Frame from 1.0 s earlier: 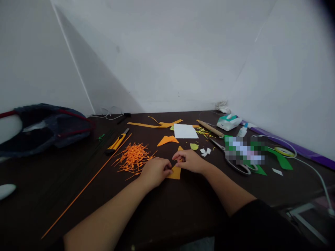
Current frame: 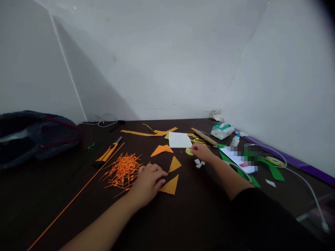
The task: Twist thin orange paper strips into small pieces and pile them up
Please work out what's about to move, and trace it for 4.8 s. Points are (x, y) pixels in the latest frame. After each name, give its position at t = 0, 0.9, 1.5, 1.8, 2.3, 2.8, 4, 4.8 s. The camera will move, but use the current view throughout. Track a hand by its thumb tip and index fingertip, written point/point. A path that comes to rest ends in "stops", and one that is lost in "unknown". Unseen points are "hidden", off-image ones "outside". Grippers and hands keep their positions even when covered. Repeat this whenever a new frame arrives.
yellow-green paper piece: (189, 151) (162, 168) (162, 168) (162, 169) (160, 169) (152, 164) stops
small white square piece: (197, 161) (197, 161) (197, 161) (196, 167) (174, 160) (156, 167) hidden hidden
left hand: (164, 180)/(169, 176) (161, 166)/(158, 175) (161, 167)/(159, 176) (161, 168)/(158, 176) (159, 168)/(156, 175) (156, 165)/(156, 171) (155, 166)/(155, 164) (157, 164)/(156, 169)
right hand: (191, 152)/(191, 153) (189, 158)/(186, 159) (200, 164)/(200, 166) (199, 167)/(196, 168) (175, 159)/(175, 161) (158, 166)/(158, 168) (157, 166)/(150, 166) (155, 166)/(152, 166)

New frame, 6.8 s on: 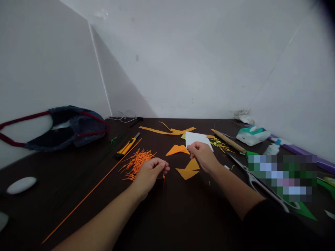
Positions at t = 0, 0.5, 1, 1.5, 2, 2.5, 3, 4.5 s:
light orange paper triangle: (186, 174) (186, 174) (186, 174) (187, 174) (185, 181) (179, 173) (171, 165) (175, 178)
light orange paper triangle: (193, 165) (193, 165) (193, 165) (193, 165) (193, 165) (190, 165) (174, 172) (179, 172)
stack of orange paper triangles: (177, 149) (177, 149) (177, 149) (177, 149) (177, 149) (177, 149) (177, 149) (173, 157)
left hand: (166, 163)/(168, 166) (165, 163)/(168, 167) (165, 163)/(168, 167) (179, 171)/(182, 163) (183, 186)/(180, 184) (175, 177)/(178, 171) (174, 166)/(169, 154) (163, 165)/(169, 160)
right hand: (188, 146)/(191, 152) (185, 148)/(183, 154) (189, 142)/(193, 155) (188, 146)/(190, 152) (192, 148)/(192, 151) (198, 160)/(195, 160) (178, 165)/(176, 166) (179, 154)/(177, 155)

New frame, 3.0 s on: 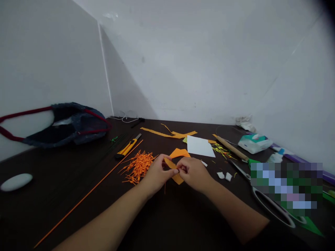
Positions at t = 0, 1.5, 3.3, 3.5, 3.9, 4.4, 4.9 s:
light orange paper triangle: (173, 169) (178, 183) stops
stack of orange paper triangles: (179, 153) (176, 161) (182, 162) stops
thin orange paper triangle: hidden hidden (179, 158) (179, 158) (187, 152) (188, 158) (173, 150)
left hand: (177, 171)/(172, 158) (165, 169)/(171, 164) (177, 159)/(176, 160) unknown
right hand: (181, 170)/(179, 171) (181, 158)/(179, 159) (185, 157)/(183, 159) (185, 158)/(182, 159) (192, 149)/(192, 150) (191, 155)/(190, 155) (193, 147)/(193, 145)

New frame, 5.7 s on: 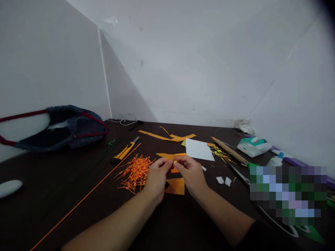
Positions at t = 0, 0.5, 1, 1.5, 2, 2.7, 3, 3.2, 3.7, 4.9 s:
thin orange paper triangle: (169, 156) (171, 153) (173, 156) (167, 153) (170, 153) (179, 155) (175, 156) (177, 158) (175, 162) (172, 166)
left hand: (173, 161)/(173, 164) (176, 162)/(176, 165) (176, 162)/(176, 167) (175, 160)/(175, 163) (176, 161)/(176, 164) (175, 161)/(176, 166) (177, 163)/(177, 165) (176, 163)/(172, 151) (179, 166)/(178, 166) (177, 167)/(180, 171)
right hand: (176, 164)/(174, 160) (178, 162)/(177, 160) (181, 164)/(174, 162) (179, 163)/(175, 160) (180, 164)/(180, 167) (180, 165)/(176, 165) (180, 165)/(179, 164) (181, 163)/(181, 160) (179, 167)/(181, 162) (180, 166)/(179, 167)

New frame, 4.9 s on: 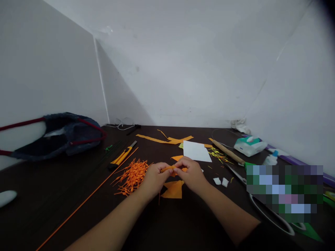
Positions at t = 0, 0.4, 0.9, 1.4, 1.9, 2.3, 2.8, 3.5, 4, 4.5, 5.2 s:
left hand: (173, 169)/(176, 173) (177, 174)/(178, 176) (169, 162)/(170, 167) (174, 168)/(174, 171) (176, 172)/(175, 173) (170, 164)/(170, 168) (173, 168)/(175, 168) (175, 173)/(177, 168) (170, 165)/(172, 167) (169, 176)/(168, 179) (168, 175)/(169, 181)
right hand: (176, 169)/(175, 169) (175, 173)/(178, 170) (179, 165)/(179, 165) (176, 167)/(171, 167) (176, 171)/(175, 170) (177, 167)/(177, 165) (176, 168)/(170, 164) (179, 169)/(174, 168) (177, 169)/(171, 168) (173, 177)/(166, 179) (174, 177)/(168, 180)

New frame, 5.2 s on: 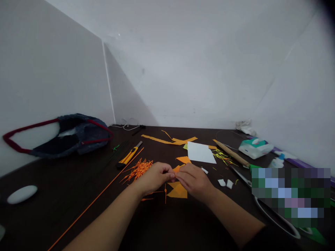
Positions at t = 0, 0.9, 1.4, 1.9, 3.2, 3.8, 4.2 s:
right hand: (181, 177)/(175, 179) (179, 174)/(176, 175) (178, 175)/(176, 176) (181, 172)/(178, 174) (180, 173)/(177, 173) (181, 174)/(176, 175) (181, 172)/(179, 170)

